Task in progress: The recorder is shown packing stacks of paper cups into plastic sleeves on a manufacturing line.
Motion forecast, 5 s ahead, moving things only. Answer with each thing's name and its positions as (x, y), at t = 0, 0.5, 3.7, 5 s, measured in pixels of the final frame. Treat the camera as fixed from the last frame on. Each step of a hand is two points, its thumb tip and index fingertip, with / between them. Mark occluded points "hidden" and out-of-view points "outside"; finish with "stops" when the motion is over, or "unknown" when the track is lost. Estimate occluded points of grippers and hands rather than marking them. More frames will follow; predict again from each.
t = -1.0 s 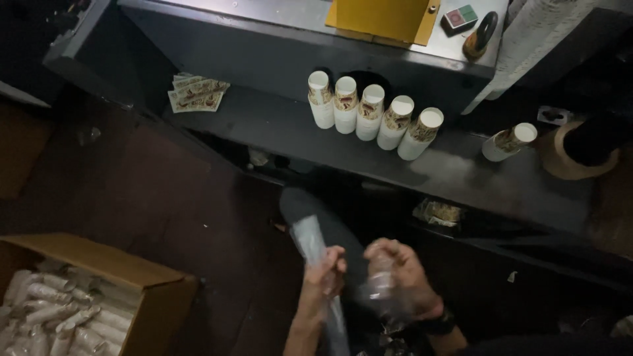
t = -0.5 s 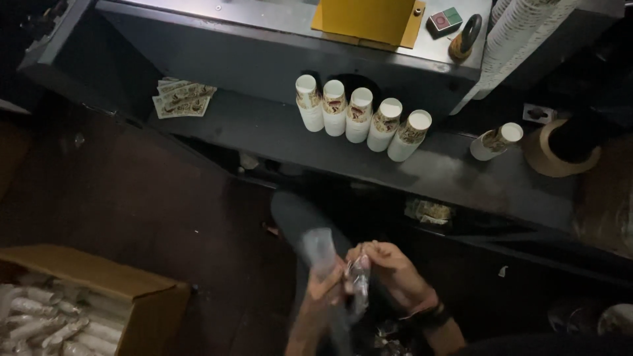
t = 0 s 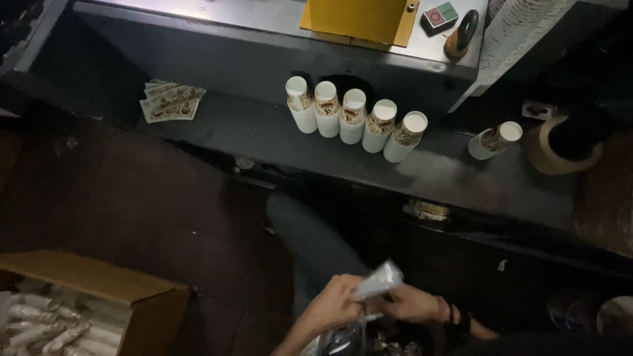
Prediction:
bundle of clear plastic sleeves: (354, 295) (379, 176) (336, 234) (351, 252)
single clear plastic sleeve: (344, 331) (427, 164) hidden hidden
left hand: (361, 300)/(370, 290) (400, 150)/(407, 148) (337, 211)/(357, 209) (356, 240)/(376, 250)
right hand: (371, 302)/(364, 294) (430, 116)/(432, 116) unknown

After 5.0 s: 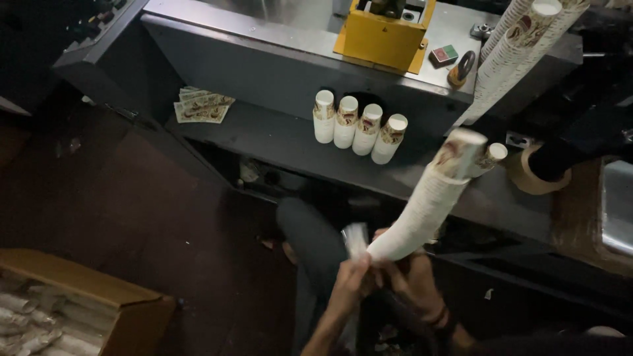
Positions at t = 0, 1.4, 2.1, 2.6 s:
bundle of clear plastic sleeves: (357, 267) (345, 287) stops
long stack of paper cups: (430, 203) (443, 137) (434, 135) (436, 131)
left hand: (363, 255)/(379, 268) (359, 262)/(368, 263) stops
right hand: (378, 256)/(380, 236) (411, 159)/(440, 134) (402, 159)/(427, 136) (414, 149)/(432, 135)

